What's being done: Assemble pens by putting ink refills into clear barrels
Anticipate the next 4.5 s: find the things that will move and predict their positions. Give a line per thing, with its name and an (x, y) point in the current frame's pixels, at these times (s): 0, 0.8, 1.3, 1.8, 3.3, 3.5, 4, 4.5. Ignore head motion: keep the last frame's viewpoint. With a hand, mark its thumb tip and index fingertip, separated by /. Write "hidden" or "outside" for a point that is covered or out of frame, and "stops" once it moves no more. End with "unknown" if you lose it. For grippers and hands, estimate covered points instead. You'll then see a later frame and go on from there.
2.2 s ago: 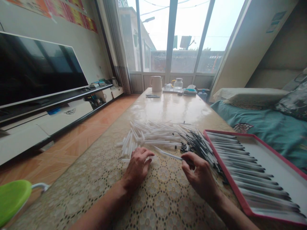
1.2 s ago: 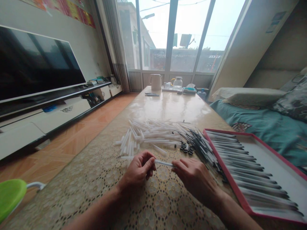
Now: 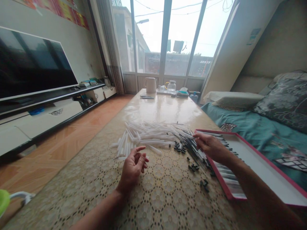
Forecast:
clear pen barrel: (154, 149) (154, 149) (154, 149) (146, 156) (153, 158) (145, 153) (147, 156) (147, 157)
left hand: (147, 153)/(146, 148) (146, 155)/(146, 153) (155, 164)/(156, 162) (150, 156)/(152, 159) (152, 159)/(154, 159) (146, 154)/(147, 154) (149, 156)/(150, 156) (151, 157)/(151, 157)
right hand: (196, 140)/(192, 142) (203, 136)/(200, 135) (165, 154)/(164, 156) (195, 158)/(194, 160) (179, 154)/(173, 157) (182, 152)/(179, 152) (181, 155)/(178, 155) (182, 155)/(180, 158)

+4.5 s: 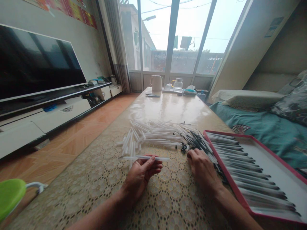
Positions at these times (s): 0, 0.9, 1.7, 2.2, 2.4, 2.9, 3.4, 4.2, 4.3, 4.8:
clear pen barrel: (153, 158) (157, 160) (158, 161) (158, 161) (158, 162) (158, 162) (158, 161) (160, 163) (158, 165) (169, 154)
left hand: (156, 158)/(157, 158) (159, 159)/(160, 159) (160, 161)/(161, 160) (159, 161)/(161, 161) (160, 162)/(162, 161) (160, 162)/(162, 161) (160, 161)/(162, 161) (162, 164)/(164, 163) (165, 167)/(166, 166) (147, 155)/(148, 147)
right hand: (190, 157)/(188, 160) (173, 165)/(176, 166) (173, 166)/(176, 168) (176, 162)/(174, 169) (175, 163)/(176, 175) (175, 164)/(175, 175) (175, 165)/(175, 172) (175, 163)/(176, 175) (173, 167)/(171, 170) (178, 163)/(176, 167)

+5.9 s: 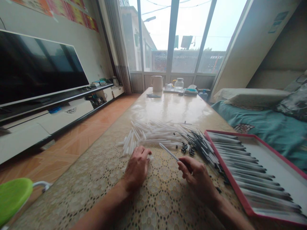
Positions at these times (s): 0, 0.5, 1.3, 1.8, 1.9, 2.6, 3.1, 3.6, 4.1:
clear pen barrel: (170, 153) (175, 158) (168, 166) (168, 169) (169, 170) (230, 136) hidden hidden hidden
clear pen barrel: hidden hidden hidden hidden hidden hidden hidden (166, 146) (155, 157)
clear pen cap: (150, 157) (154, 159) (158, 164) hidden hidden hidden hidden hidden hidden
left hand: (147, 159)/(153, 156) (154, 157)/(153, 157) (161, 163)/(159, 163) (164, 167)/(161, 166) (164, 167)/(162, 166) (162, 161)/(162, 157) (163, 162)/(163, 161) (163, 163)/(163, 163) (159, 159)/(162, 156)
right hand: (179, 163)/(178, 166) (188, 163)/(184, 162) (176, 171)/(175, 172) (174, 173)/(175, 184) (175, 173)/(175, 184) (235, 139)/(231, 139) (211, 138)/(209, 137) (179, 145)/(177, 145) (172, 160)/(172, 161)

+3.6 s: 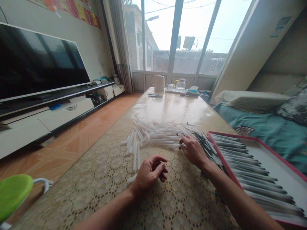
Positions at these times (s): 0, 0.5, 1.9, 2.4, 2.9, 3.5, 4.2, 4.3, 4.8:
clear pen barrel: (169, 146) (159, 157) (154, 154) (165, 162) (159, 157) (160, 157) (162, 159) stops
left hand: (168, 163)/(167, 163) (164, 158)/(166, 156) (153, 152)/(154, 153) (164, 160)/(165, 160) (158, 156)/(158, 155) (161, 157)/(161, 156) (163, 158)/(163, 158) stops
right hand: (183, 145)/(180, 145) (177, 160)/(176, 161) (181, 164)/(185, 169) (188, 154)/(183, 163) (192, 155)/(188, 153) (183, 162)/(181, 162) (177, 164)/(177, 164) (177, 164)/(177, 166) (178, 165)/(178, 168)

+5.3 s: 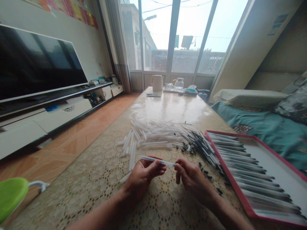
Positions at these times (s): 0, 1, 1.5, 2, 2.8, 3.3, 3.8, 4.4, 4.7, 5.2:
clear pen barrel: (160, 162) (160, 161) (160, 162) (160, 167) (174, 153) (175, 154) (176, 162) (170, 165) (167, 168) (168, 171)
clear pen cap: hidden hidden hidden hidden hidden (142, 149) (159, 161) (157, 163) hidden hidden
left hand: (160, 162)/(161, 161) (160, 161)/(161, 161) (160, 162)/(162, 161) (169, 172)/(169, 168) (144, 154)/(147, 149) (142, 151)/(145, 146) (159, 162)/(159, 162) (159, 158)/(158, 171) (160, 161)/(159, 170) (162, 164)/(161, 171)
right hand: (175, 165)/(177, 174) (175, 166)/(176, 172) (175, 166)/(177, 180) (171, 172)/(171, 178) (180, 162)/(180, 169) (181, 163)/(180, 163) (187, 169)/(187, 171) (182, 172)/(181, 174) (176, 173)/(178, 177) (175, 174)/(179, 184)

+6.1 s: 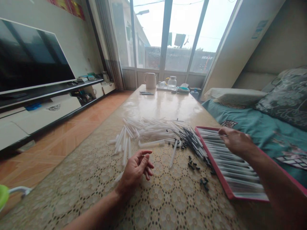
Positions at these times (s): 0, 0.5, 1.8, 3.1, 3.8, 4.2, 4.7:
clear pen barrel: (173, 154) (173, 154) (146, 155) (143, 152) (143, 153) (145, 154) (147, 155)
right hand: (221, 137)/(219, 136) (213, 137)/(211, 135) (193, 150)/(194, 150) (169, 159)/(168, 158) (183, 151)/(182, 150) (171, 155)/(172, 158) (166, 160)/(167, 161)

